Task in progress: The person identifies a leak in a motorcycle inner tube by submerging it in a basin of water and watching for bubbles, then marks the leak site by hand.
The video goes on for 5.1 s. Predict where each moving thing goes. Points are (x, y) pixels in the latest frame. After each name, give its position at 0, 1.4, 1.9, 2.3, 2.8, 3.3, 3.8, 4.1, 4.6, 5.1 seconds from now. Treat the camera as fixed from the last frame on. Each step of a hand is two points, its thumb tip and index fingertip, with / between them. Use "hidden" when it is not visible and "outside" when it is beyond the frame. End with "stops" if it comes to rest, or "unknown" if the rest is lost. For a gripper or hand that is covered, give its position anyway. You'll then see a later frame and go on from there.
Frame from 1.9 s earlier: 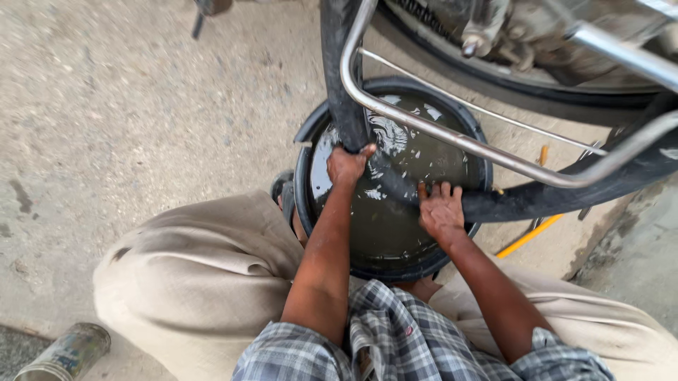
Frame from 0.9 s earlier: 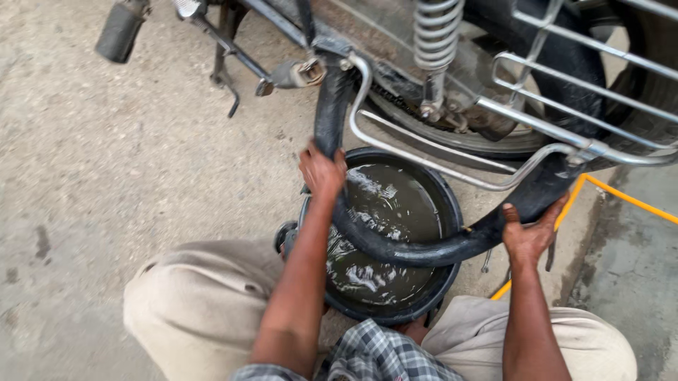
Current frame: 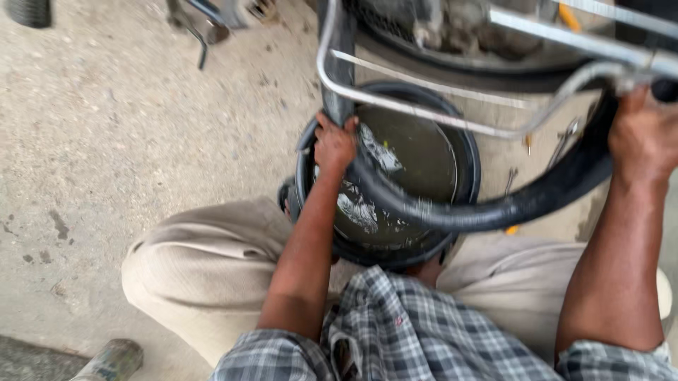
black rubber inner tube: (434, 216) (384, 188) (385, 196) (384, 189) (384, 191) (386, 191) (386, 191) (384, 191) stops
left hand: (354, 119)/(314, 116) (366, 162)/(343, 166) (367, 162)/(344, 165) (367, 161)/(344, 164) (367, 163)/(346, 167) (368, 162)/(342, 166) (366, 161)/(342, 163) (367, 161)/(340, 163) (365, 162)/(345, 163) (362, 165)/(345, 161)
right hand: (598, 154)/(648, 132) (409, 212)/(403, 196) (408, 211)/(403, 196) (409, 211)/(404, 196) (409, 211)/(405, 197) (408, 212)/(404, 197) (408, 211)/(404, 196) (408, 213)/(405, 197) (404, 215)/(401, 196) (402, 219)/(400, 197)

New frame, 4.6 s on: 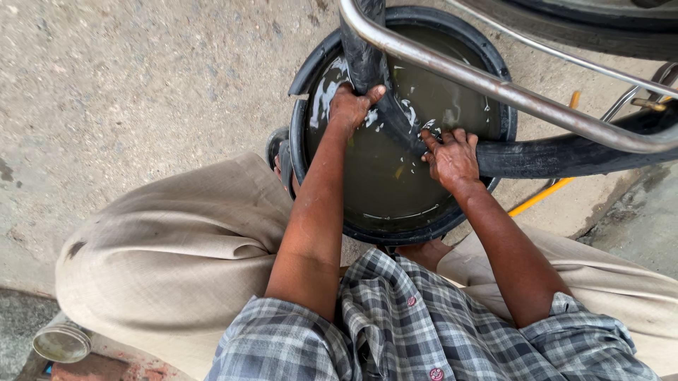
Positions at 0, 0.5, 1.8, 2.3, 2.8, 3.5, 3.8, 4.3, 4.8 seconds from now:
black rubber inner tube: (403, 127) (401, 133) (409, 149) (454, 183) (544, 213) (581, 127) (646, 145) (598, 138) (564, 127)
left hand: (385, 90)/(357, 90) (380, 93)/(357, 89) (380, 81)/(356, 93) (358, 125)/(396, 102) (462, 109)/(461, 79) (668, 215)/outside (479, 134)/(539, 141) (469, 146)/(493, 137) (557, 181)/(668, 185)
right hand: (425, 156)/(423, 134) (422, 162)/(422, 135) (439, 188)/(434, 137) (514, 247)/(485, 165) (530, 267)/outside outside (670, 205)/outside (635, 195)/outside (629, 199)/outside

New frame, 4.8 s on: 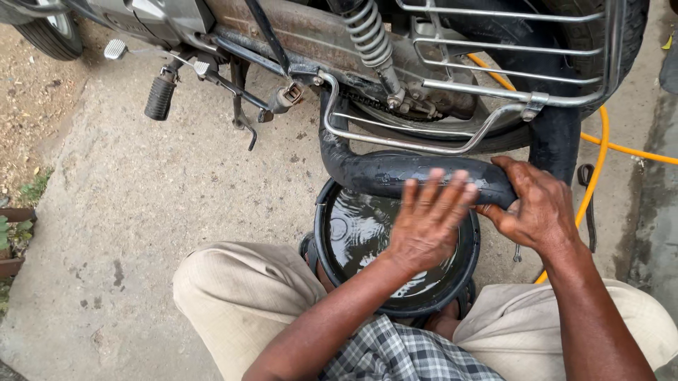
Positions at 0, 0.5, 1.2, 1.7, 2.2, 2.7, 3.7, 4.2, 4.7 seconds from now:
black rubber inner tube: (424, 175) (445, 176) (432, 207) (391, 233) (382, 229) stops
left hand: (455, 215)/(468, 185) (402, 187)/(399, 164) (368, 200)/(394, 167) (357, 223)/(368, 207) (361, 223)/(360, 215) (366, 227)/(364, 221) (365, 232)/(366, 225) (365, 231)/(365, 223) (364, 235)/(364, 231)
right hand: (475, 206)/(496, 158) (480, 215)/(505, 160) (495, 246)/(481, 214) (431, 252)/(414, 236) (406, 239)/(405, 236) (404, 236)/(408, 236) (407, 241)/(409, 236) (404, 241)/(408, 238) (405, 243)/(409, 241)

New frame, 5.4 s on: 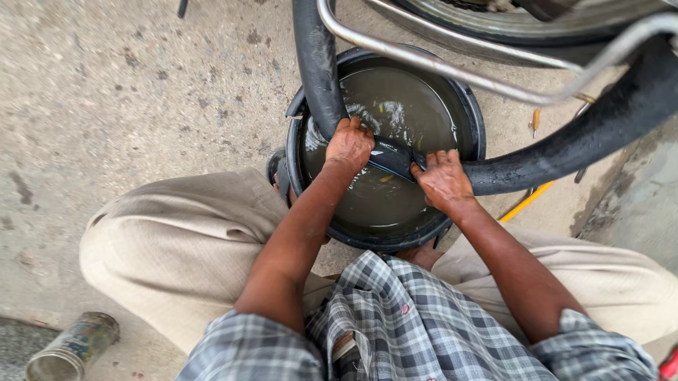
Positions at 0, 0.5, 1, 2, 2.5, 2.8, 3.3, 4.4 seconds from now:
black rubber inner tube: (393, 158) (430, 196) (471, 213) (474, 233) (436, 217) (429, 209) (451, 215) (430, 209)
green plastic tool container: hidden hidden hidden (555, 299) (514, 279) (518, 297) (525, 303) (525, 303)
orange and brown sanding block: hidden hidden hidden hidden (666, 351) (666, 351) (543, 301) (452, 325)
gray checked rag: hidden hidden hidden hidden (599, 329) (599, 329) (531, 310) (518, 370)
left hand: (364, 144)/(362, 138) (378, 178)/(393, 163) (440, 253)/(384, 199) (497, 215)/(452, 166) (458, 205)/(412, 161) (453, 181)/(413, 152) (488, 188)/(448, 155) (460, 184)/(433, 153)
right hand: (432, 189)/(416, 167) (438, 233)/(466, 178) (490, 267)/(524, 198) (548, 257)/(555, 253) (454, 279)/(454, 278) (464, 280)/(466, 285) (460, 259)/(464, 257) (423, 312)/(430, 316)

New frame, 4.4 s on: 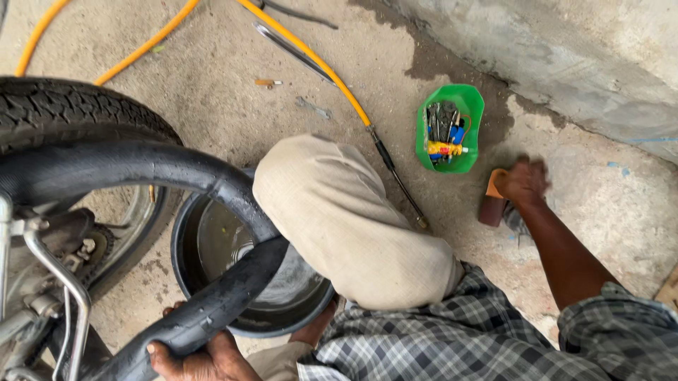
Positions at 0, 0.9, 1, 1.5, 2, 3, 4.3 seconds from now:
left hand: (157, 343)/(173, 309) (147, 335)/(165, 307) (150, 332)/(167, 305) (152, 338)/(169, 313) (149, 336)/(184, 303) (167, 325)/(179, 306) (167, 335)/(185, 309)
right hand: (500, 176)/(517, 163) (460, 143)/(459, 129) (458, 138)/(463, 116) (443, 150)/(438, 142) (445, 177)/(444, 173) (463, 157)/(468, 148) (453, 148)/(456, 141)

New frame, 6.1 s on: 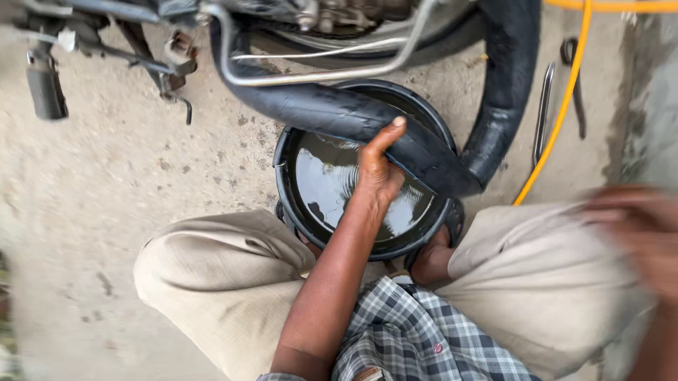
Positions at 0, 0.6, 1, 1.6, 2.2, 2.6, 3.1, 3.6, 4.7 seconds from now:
black rubber inner tube: (408, 145) (330, 141) (335, 129) (303, 117) (303, 116) (301, 117) (299, 115) (299, 117) (332, 139)
left hand: (400, 124)/(399, 117) (322, 121)/(330, 118) (325, 108)/(332, 104) (312, 116)/(321, 110) (310, 116)/(320, 110) (308, 118)/(323, 111) (305, 114)/(322, 108) (303, 117)/(323, 109) (312, 124)/(329, 117)
right hand: (551, 226)/(545, 214) (356, 205)/(360, 205) (361, 204)/(361, 208) (324, 114)/(319, 116) (323, 119)/(320, 123) (312, 116)/(309, 120) (313, 111)/(309, 113) (325, 129)/(326, 133) (348, 224)/(339, 182)

